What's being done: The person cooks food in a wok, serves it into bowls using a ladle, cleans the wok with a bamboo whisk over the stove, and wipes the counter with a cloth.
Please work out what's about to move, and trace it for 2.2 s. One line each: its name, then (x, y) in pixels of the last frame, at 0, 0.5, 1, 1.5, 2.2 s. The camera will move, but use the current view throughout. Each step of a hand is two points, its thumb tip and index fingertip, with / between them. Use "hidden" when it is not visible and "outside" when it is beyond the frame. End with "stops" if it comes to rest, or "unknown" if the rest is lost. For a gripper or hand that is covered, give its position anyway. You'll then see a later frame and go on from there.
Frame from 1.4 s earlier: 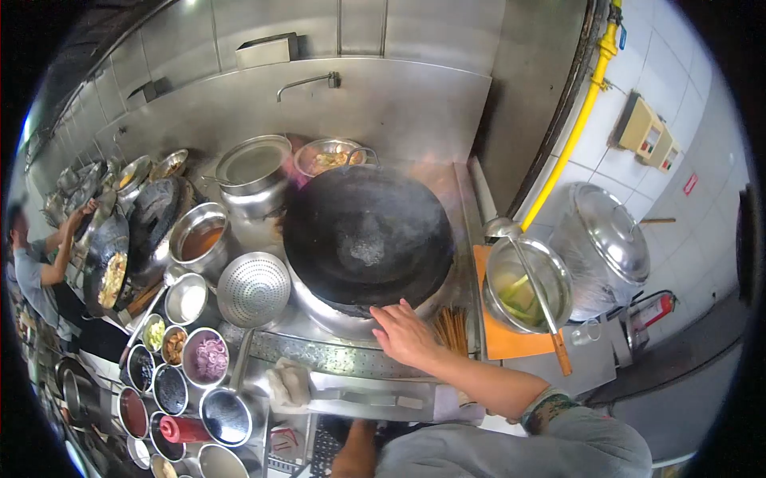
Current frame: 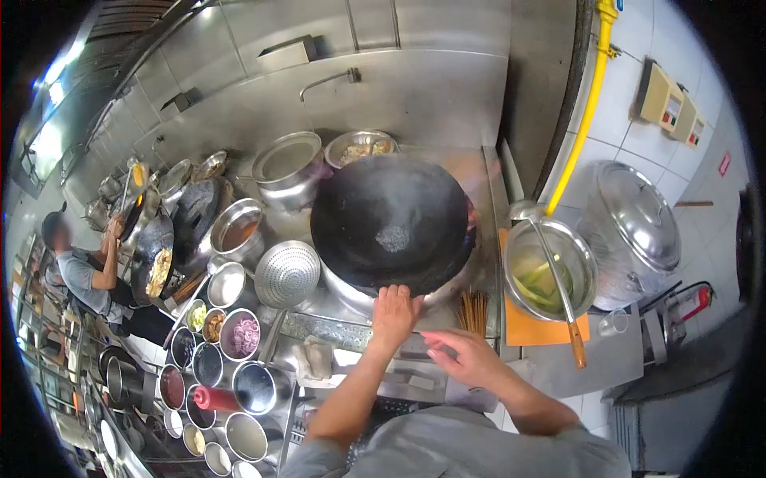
left hand: (418, 301)/(407, 298) (415, 332)/(406, 332) (417, 298)/(408, 299) (418, 295)/(408, 293) (379, 365)/(361, 345)
right hand: (434, 353)/(429, 332) (513, 335)/(512, 322) (480, 357)/(478, 345) (479, 358)/(476, 345) (395, 374)/(391, 360)

